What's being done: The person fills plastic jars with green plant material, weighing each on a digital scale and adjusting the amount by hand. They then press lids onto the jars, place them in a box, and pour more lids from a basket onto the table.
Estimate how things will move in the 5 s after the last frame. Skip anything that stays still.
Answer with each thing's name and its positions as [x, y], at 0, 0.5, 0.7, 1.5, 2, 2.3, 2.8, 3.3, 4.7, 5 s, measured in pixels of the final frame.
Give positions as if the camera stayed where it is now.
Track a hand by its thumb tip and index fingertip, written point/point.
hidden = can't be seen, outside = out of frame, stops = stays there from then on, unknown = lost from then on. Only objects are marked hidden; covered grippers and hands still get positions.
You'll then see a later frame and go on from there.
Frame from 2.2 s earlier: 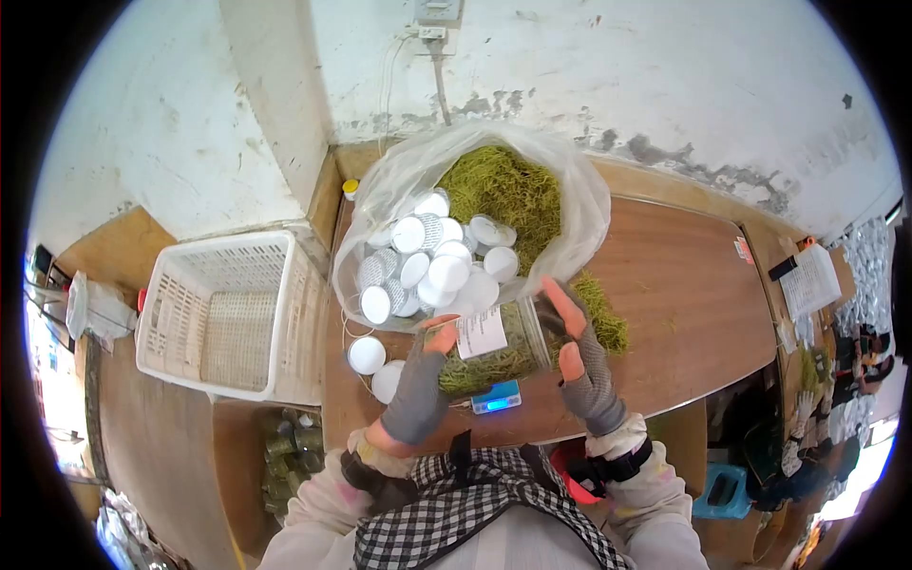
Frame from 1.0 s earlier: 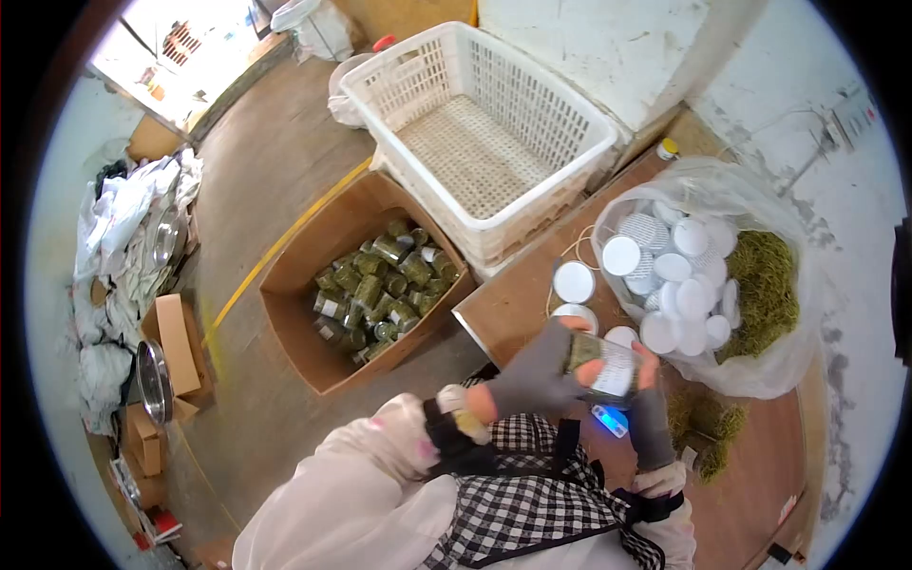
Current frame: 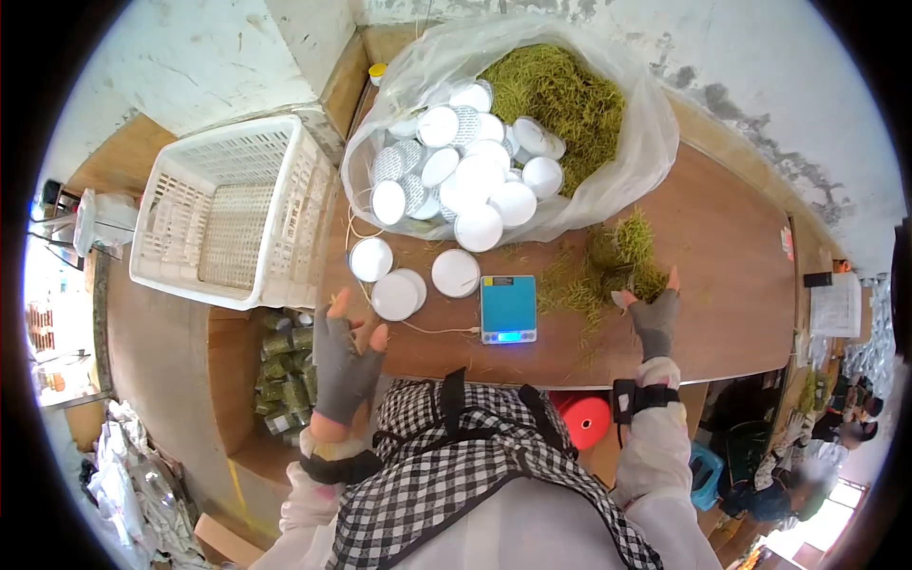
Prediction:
labelled plastic jar of green stems: [636, 286] [569, 308] [517, 299] stops
left hand: [385, 329]/[346, 288] [395, 326]/[361, 283] [395, 327]/[362, 284] [407, 323]/[384, 288] [409, 327]/[388, 292] [477, 325]/[475, 278] [502, 308]/[516, 284] [508, 303]/[518, 279] [385, 338]/[373, 320] [373, 344]/[362, 327]
right hand: [625, 292]/[676, 265] [557, 331]/[609, 275] [507, 325]/[551, 258] [534, 354]/[542, 332] [555, 347]/[567, 326] [547, 331]/[560, 295] [532, 312]/[537, 296] [535, 309]/[535, 291] [604, 145]/[600, 145] [590, 105]/[622, 111]

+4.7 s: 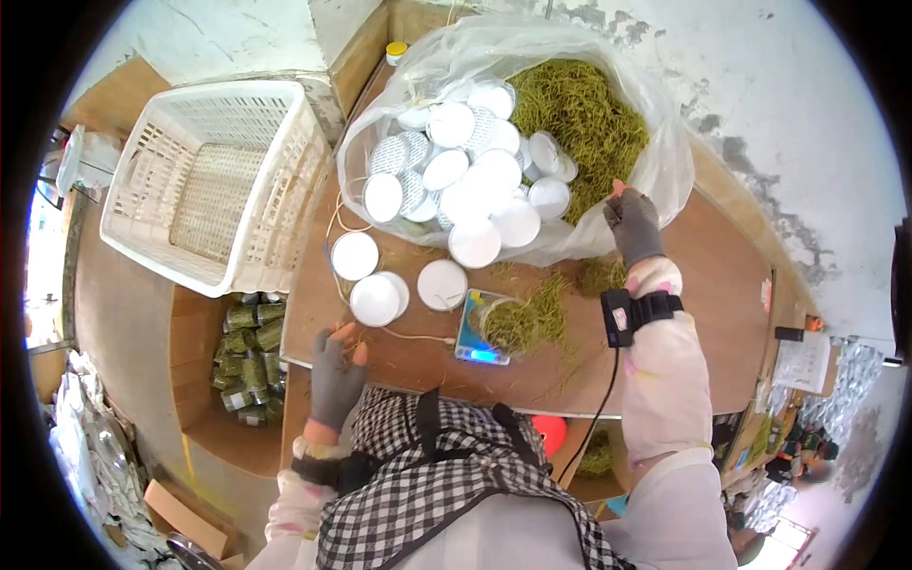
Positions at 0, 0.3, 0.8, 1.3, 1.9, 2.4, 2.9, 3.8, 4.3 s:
tuft of green stems: hidden [634, 134] [644, 149] [610, 255] [522, 313] hidden hidden hidden hidden
left hand: [362, 346]/[352, 324] [348, 350]/[338, 330] [354, 343]/[342, 321] [437, 336]/[441, 300] [491, 346]/[512, 317] [496, 336]/[503, 311] [430, 345]/[432, 293] [376, 350]/[370, 317] [384, 356]/[377, 323]
right hand: [621, 181]/[617, 179] [614, 135]/[643, 147] [649, 147]/[656, 150] [619, 268]/[629, 249] [522, 345]/[530, 319] [518, 334]/[529, 313] [549, 380]/[555, 371] [536, 352]/[571, 318] [540, 323]/[570, 280]

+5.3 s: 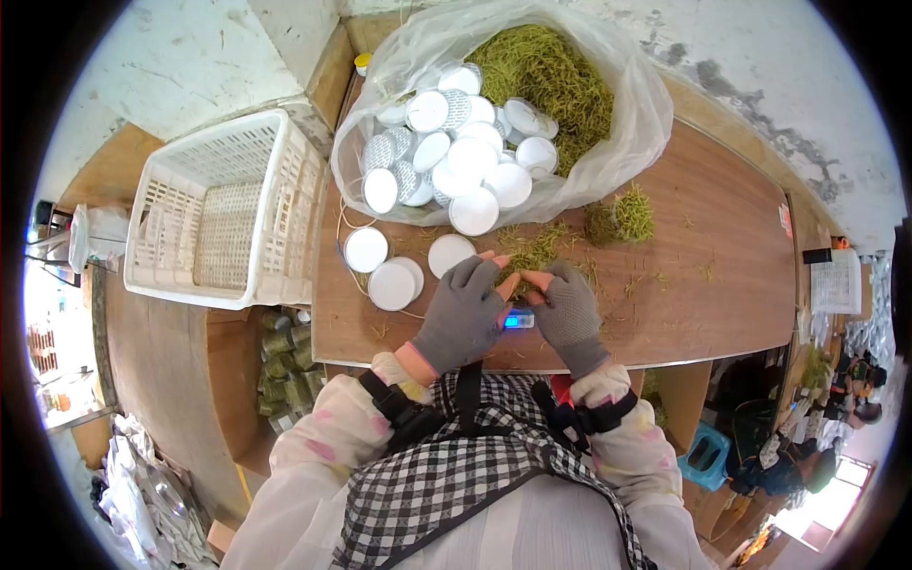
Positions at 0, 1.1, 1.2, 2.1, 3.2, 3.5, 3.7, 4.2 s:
left hand: [503, 307]/[515, 268] [407, 309]/[387, 272] [397, 313]/[377, 279] [470, 310]/[453, 263] [515, 293]/[523, 263] [460, 265]/[457, 231] [438, 276]/[438, 256] [447, 270]/[441, 260]
right hand: [528, 295]/[529, 272] [553, 350]/[550, 326] [538, 357]/[529, 330] [567, 331]/[582, 298] [591, 284]/[597, 271] [590, 300]/[599, 284] [588, 312]/[596, 296] [594, 321]/[600, 305]

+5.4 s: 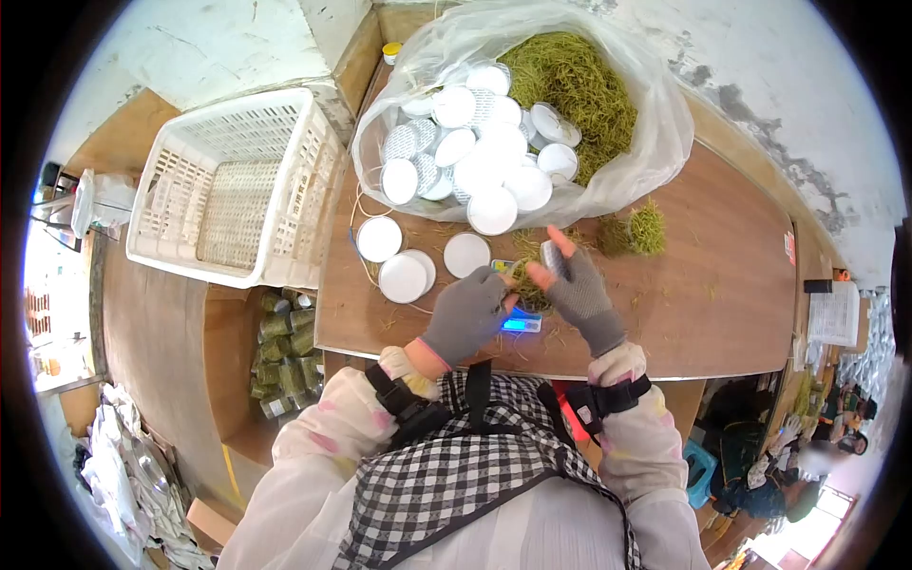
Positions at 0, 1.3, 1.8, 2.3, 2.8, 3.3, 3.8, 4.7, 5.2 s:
labelled plastic jar of green stems: [526, 286] [517, 277] [524, 279] [511, 258] [507, 292] [424, 303] [424, 296] [312, 364] hidden
round white lid: [553, 261] [580, 282] [587, 287] [580, 264] [557, 292] [462, 287] [457, 281] [334, 345] hidden
left hand: [518, 301]/[509, 279] [464, 249]/[472, 226] [509, 274]/[495, 232] [480, 226]/[480, 208] [498, 298]/[472, 252] [373, 286]/[387, 276] [367, 282]/[381, 274] [281, 365]/[269, 358] [387, 316]/[349, 281]
right hand: [529, 265]/[553, 228] [550, 306]/[563, 221] [581, 264]/[569, 223] [631, 278]/[631, 222] [574, 250]/[532, 244] [481, 303]/[481, 245] [498, 329]/[499, 318] [424, 294]/[426, 281] [633, 240]/[678, 206]

